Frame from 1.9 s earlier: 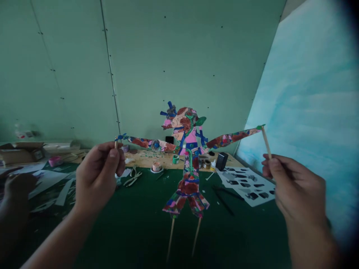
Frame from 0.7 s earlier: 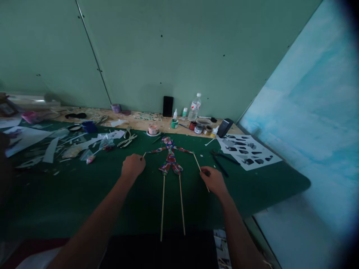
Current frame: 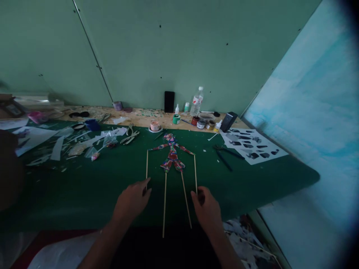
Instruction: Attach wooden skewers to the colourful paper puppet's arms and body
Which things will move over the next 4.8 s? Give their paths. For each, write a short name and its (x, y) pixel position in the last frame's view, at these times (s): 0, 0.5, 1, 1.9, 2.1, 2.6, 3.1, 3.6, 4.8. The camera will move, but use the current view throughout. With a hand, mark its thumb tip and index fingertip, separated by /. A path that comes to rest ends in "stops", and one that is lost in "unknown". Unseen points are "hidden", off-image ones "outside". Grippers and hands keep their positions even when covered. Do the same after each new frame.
colourful paper puppet with wooden skewers: (173, 153) (178, 154) (177, 154) (178, 158) stops
left hand: (150, 188)/(151, 179) (153, 195)/(156, 188) (147, 184)/(148, 180) (150, 187)/(152, 179) (150, 187)/(151, 179) (155, 206)/(153, 214) (171, 220)/(167, 237) (167, 217)/(168, 231) (171, 214)/(175, 220)
right hand: (194, 193)/(196, 191) (187, 194)/(186, 203) (179, 162)/(180, 162) (169, 145)/(166, 141) (180, 148)/(180, 143) (192, 182)/(195, 198) (200, 165)/(202, 167) (191, 151)/(191, 151) (181, 222)/(186, 236)

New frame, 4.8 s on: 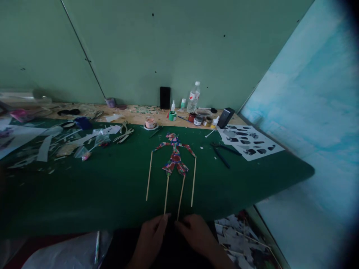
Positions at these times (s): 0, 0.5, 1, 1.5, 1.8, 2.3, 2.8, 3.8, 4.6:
colourful paper puppet with wooden skewers: (176, 154) (176, 156) (174, 156) (173, 157) (174, 156) (173, 157) (176, 159) (175, 161) (173, 158)
left hand: (167, 213)/(171, 219) (172, 217)/(168, 237) (175, 218)/(171, 237) (176, 221)/(176, 240) (158, 222)/(160, 223) (153, 186)/(148, 196) (155, 206)/(149, 217) (174, 221)/(171, 236) (176, 213)/(177, 221)
right hand: (178, 221)/(183, 234) (172, 230)/(168, 238) (172, 227)/(168, 237) (169, 233)/(166, 236) (189, 228)/(185, 234) (191, 195)/(194, 207) (192, 203)/(197, 218) (181, 215)/(180, 227) (177, 213)/(170, 215)

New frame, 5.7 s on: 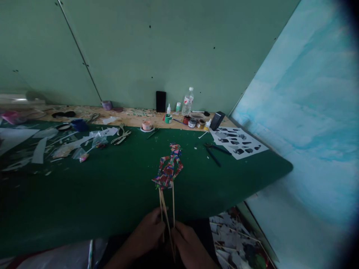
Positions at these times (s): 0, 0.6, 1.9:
left hand: (166, 222)/(172, 215) (174, 209)/(172, 220) (163, 218)/(169, 211)
right hand: (171, 227)/(163, 230) (180, 209)/(175, 226) (183, 160)/(178, 157)

